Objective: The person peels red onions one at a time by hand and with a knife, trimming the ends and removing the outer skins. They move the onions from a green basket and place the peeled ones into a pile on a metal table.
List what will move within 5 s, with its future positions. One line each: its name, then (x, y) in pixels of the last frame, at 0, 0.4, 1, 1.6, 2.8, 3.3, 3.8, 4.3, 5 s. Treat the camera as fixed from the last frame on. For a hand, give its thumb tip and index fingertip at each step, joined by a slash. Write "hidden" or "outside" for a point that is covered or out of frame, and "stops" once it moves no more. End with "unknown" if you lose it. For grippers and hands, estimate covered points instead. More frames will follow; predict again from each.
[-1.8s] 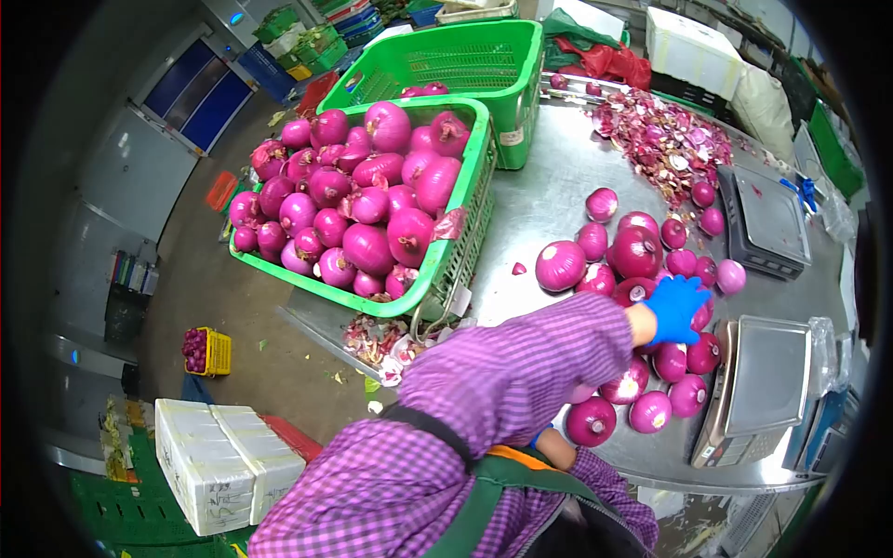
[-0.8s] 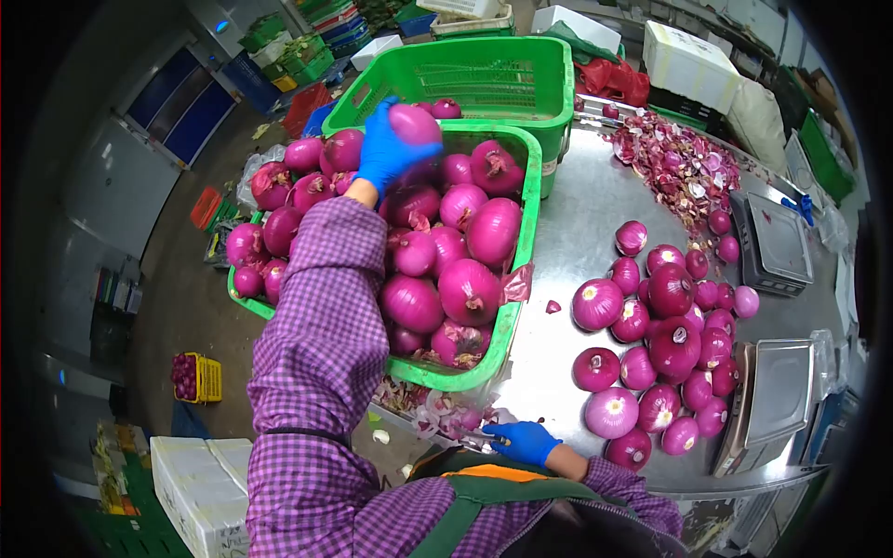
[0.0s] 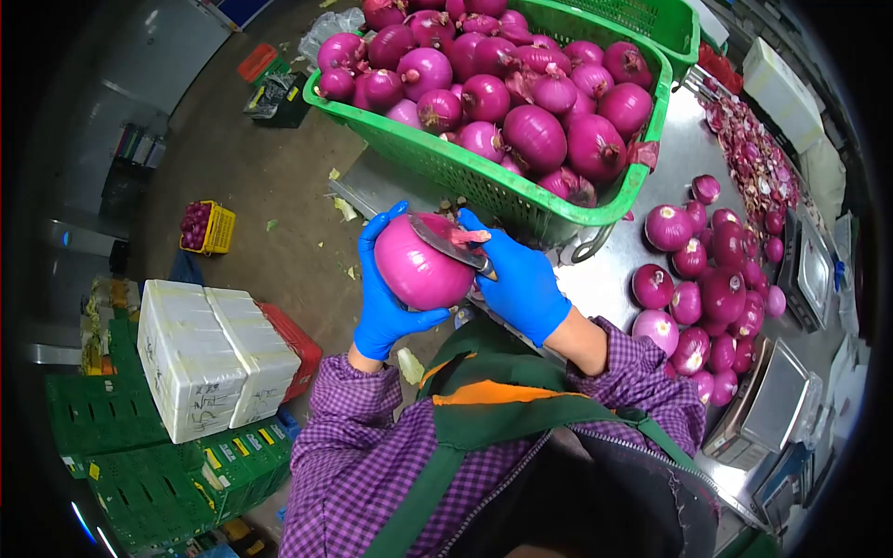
large red onion: (424, 261) (442, 277) (469, 301) (470, 325) (470, 345) (475, 348) (481, 349) (474, 333) (481, 347)
curved paring knife: (458, 250) (491, 270) (502, 293) (505, 307) (499, 349) (504, 343) (505, 343) (539, 289) (521, 311)
left hand: (451, 313)/(385, 213) (388, 277)/(440, 246) (445, 277)/(491, 278) (477, 333)/(504, 322) (441, 350)/(468, 314) (444, 357)/(474, 317) (455, 359)/(478, 319) (443, 329)/(467, 296) (481, 384)/(477, 305)
right hand: (476, 272)/(466, 215) (503, 299)/(496, 238) (515, 310)/(505, 265) (526, 318)/(506, 282) (531, 355)/(500, 303) (531, 345)/(506, 298) (523, 324)/(497, 296) (523, 323)/(505, 297) (525, 330)/(529, 313)

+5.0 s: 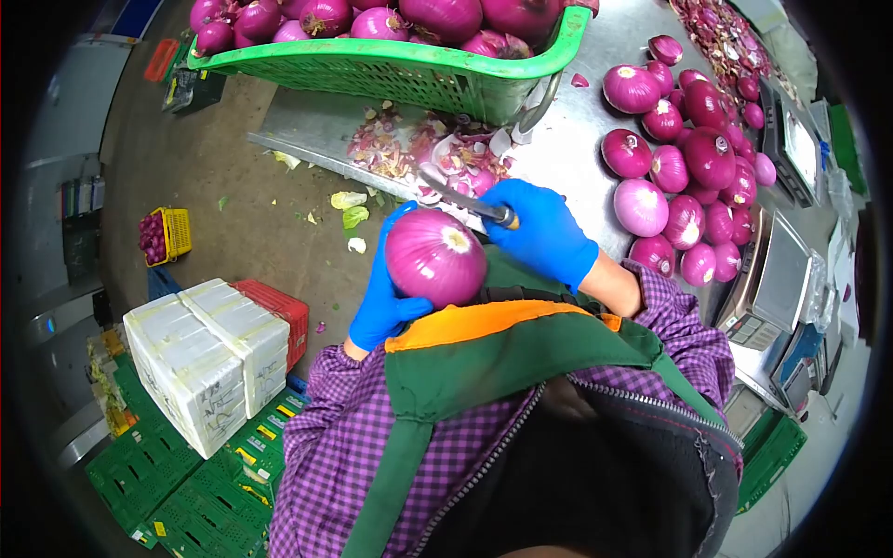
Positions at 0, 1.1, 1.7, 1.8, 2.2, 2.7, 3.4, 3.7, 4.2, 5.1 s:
large red onion: (435, 258) (687, 65) (627, 39) (632, 27) stops
large red onion: outside outside outside outside outside outside (296, 137) (339, 159) (365, 160) (394, 198)
curved paring knife: (472, 204) (547, 234) hidden hidden hidden (537, 230) (434, 140) (355, 151) (422, 141) (408, 188)
left hand: (440, 305)/(417, 210) (730, 105)/(689, 30) (674, 74)/(641, 28) (715, 107)/(699, 62) outside outside (317, 184)/(210, 100) (369, 200)/(267, 118) (381, 188)/(306, 128) (346, 205)/(385, 172)
right hand: (482, 226)/(482, 204) (544, 249)/(542, 245) (553, 253)/(545, 235) (547, 247)/(534, 234) (535, 251)/(533, 244) (531, 237)/(529, 231) (401, 186)/(380, 150) (342, 174)/(331, 125) (408, 187)/(411, 123) (434, 201)/(412, 152)

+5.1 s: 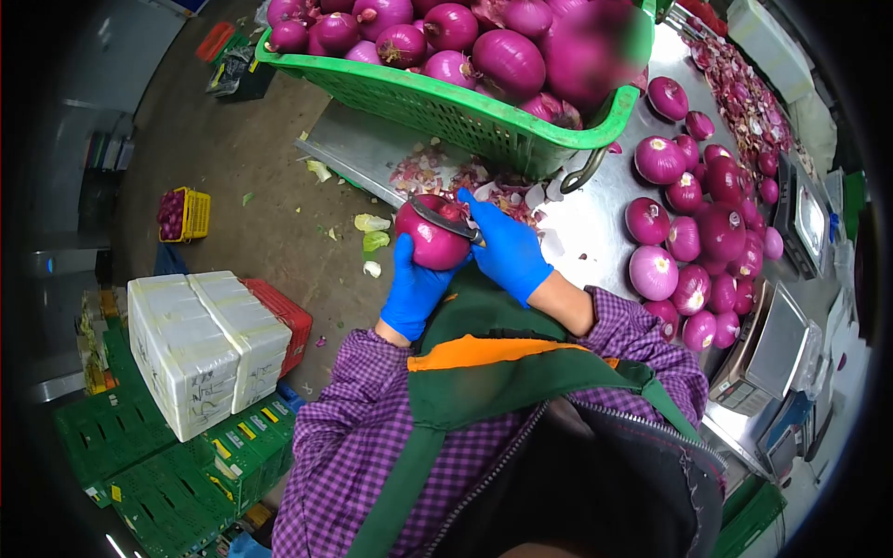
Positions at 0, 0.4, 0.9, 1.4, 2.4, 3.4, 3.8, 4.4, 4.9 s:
large red onion: (434, 232) (442, 239) (443, 224) (435, 234) (449, 272) (453, 233) (429, 247) (356, 247) (397, 238)
curved paring knife: (452, 226) (461, 230) (498, 205) (468, 229) (540, 225) (524, 229) (467, 187) (461, 199) (454, 211)
left hand: (396, 231)/(432, 207) (427, 259)/(438, 220) (398, 223)/(418, 195) (391, 232)/(440, 215) (396, 254)/(462, 245) (468, 272)/(433, 201) (402, 269)/(395, 234) (348, 273)/(320, 253) (393, 267)/(358, 233)
right hand: (473, 242)/(462, 193) (483, 240)/(471, 198) (479, 236)/(469, 215) (485, 240)/(474, 187) (542, 237)/(536, 197) (512, 234)/(500, 208) (471, 206)/(453, 209) (368, 215)/(379, 217) (463, 230)/(439, 216)

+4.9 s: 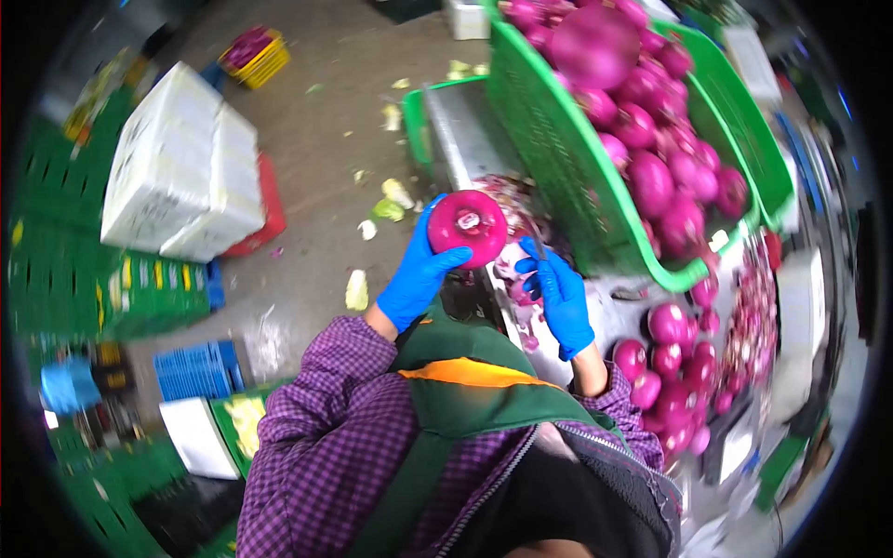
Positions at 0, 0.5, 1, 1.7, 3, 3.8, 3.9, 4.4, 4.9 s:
large red onion: (467, 229) (550, 251) (540, 226) (533, 266) (543, 261) (544, 263) (546, 267) (531, 252) (528, 248)
curved paring knife: (539, 247) (578, 288) (559, 306) (571, 292) (576, 307) (581, 300) (581, 299) (572, 308) (579, 303)
left hand: (465, 249)/(447, 200) (545, 262)/(543, 220) (509, 206)/(531, 209) (523, 268)/(536, 231) (536, 294)/(544, 224) (523, 276)/(538, 230) (526, 284)/(543, 233) (506, 265)/(523, 229) (508, 243)/(523, 219)
right hand: (534, 265)/(523, 241) (573, 313)/(573, 287) (556, 330)/(559, 305) (569, 315)/(562, 298) (571, 325)/(565, 307) (581, 324)/(578, 303) (582, 323)/(578, 303) (571, 328)/(564, 311) (577, 324)/(573, 304)

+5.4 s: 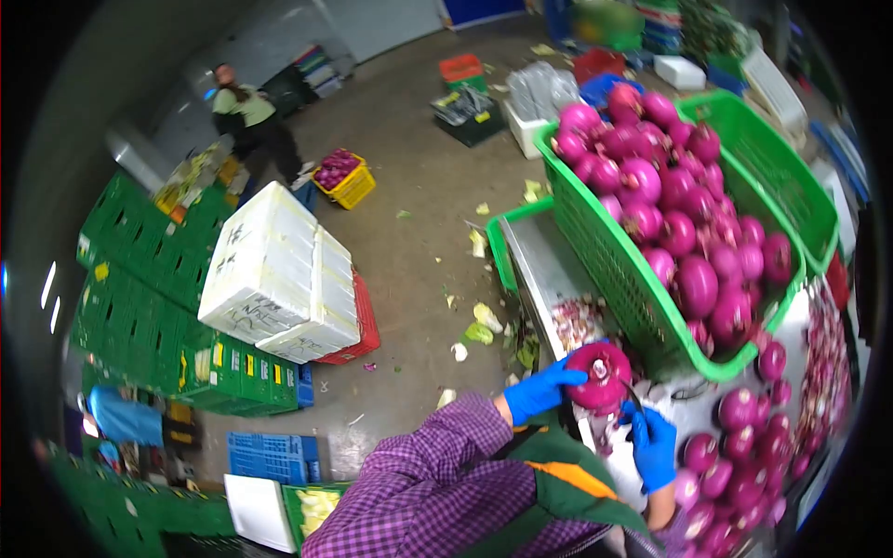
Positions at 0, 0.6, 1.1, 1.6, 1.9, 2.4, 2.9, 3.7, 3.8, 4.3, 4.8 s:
large red onion: (597, 377) (582, 348) (587, 379) (590, 393) (588, 403) (586, 430) (592, 433) (599, 437) (599, 438) (602, 432) (592, 430)
curved paring knife: (636, 403) (638, 410) (620, 403) (637, 378) (639, 392) (609, 426) (633, 412) (619, 427) (627, 414) (636, 418) (635, 411)
left hand: (585, 377)/(603, 348) (544, 337)/(578, 333) (574, 388)/(588, 345) (590, 420)/(593, 356) (582, 426)/(593, 366) (579, 445)/(598, 400) (584, 438)/(597, 406) (600, 430)/(610, 417) (597, 430)/(608, 416) (595, 431)/(607, 406) (583, 429)/(596, 406)
right hand: (634, 418)/(627, 408) (632, 428)/(626, 418) (621, 424)/(618, 411) (623, 387)/(627, 380) (630, 399)/(638, 379) (607, 441)/(610, 411) (625, 429)/(627, 410) (621, 430)/(623, 416) (625, 423)/(627, 413) (626, 432)/(623, 419) (622, 430)/(621, 417)

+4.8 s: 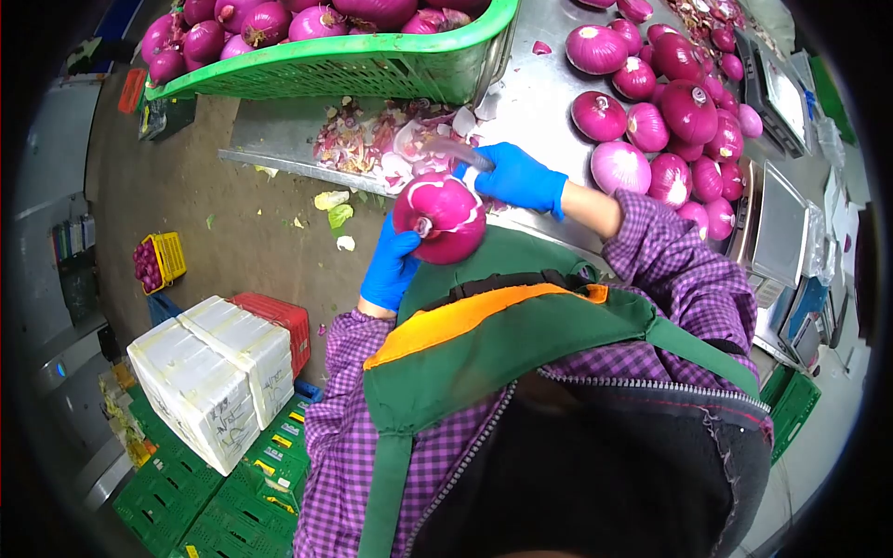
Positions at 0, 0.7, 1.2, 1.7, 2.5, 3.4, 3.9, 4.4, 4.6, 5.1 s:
large red onion: (440, 218) (408, 195) (363, 194) (393, 199) (389, 191) (404, 195) (419, 204) (387, 188) (389, 190) (395, 194)
curved paring knife: (462, 153) (435, 160) (460, 138) (439, 144) (458, 144) (447, 143) (454, 157) (428, 183) (427, 185) (434, 190)
left hand: (422, 231)/(420, 192) (406, 225)/(380, 171) (314, 215)/(361, 173) (365, 211)/(375, 174) (354, 210)/(383, 175) (379, 215)/(378, 170) (430, 225)/(390, 172) (390, 192)/(363, 174) (393, 195)/(365, 177) (401, 196)/(370, 179)
right hand: (467, 186)/(457, 172) (443, 191)/(439, 186) (433, 169)/(422, 156) (433, 184)/(418, 143) (440, 175)/(435, 147) (433, 184)/(420, 141) (456, 176)/(433, 145) (460, 198)/(426, 158) (461, 201)/(427, 161) (469, 205)/(433, 164)

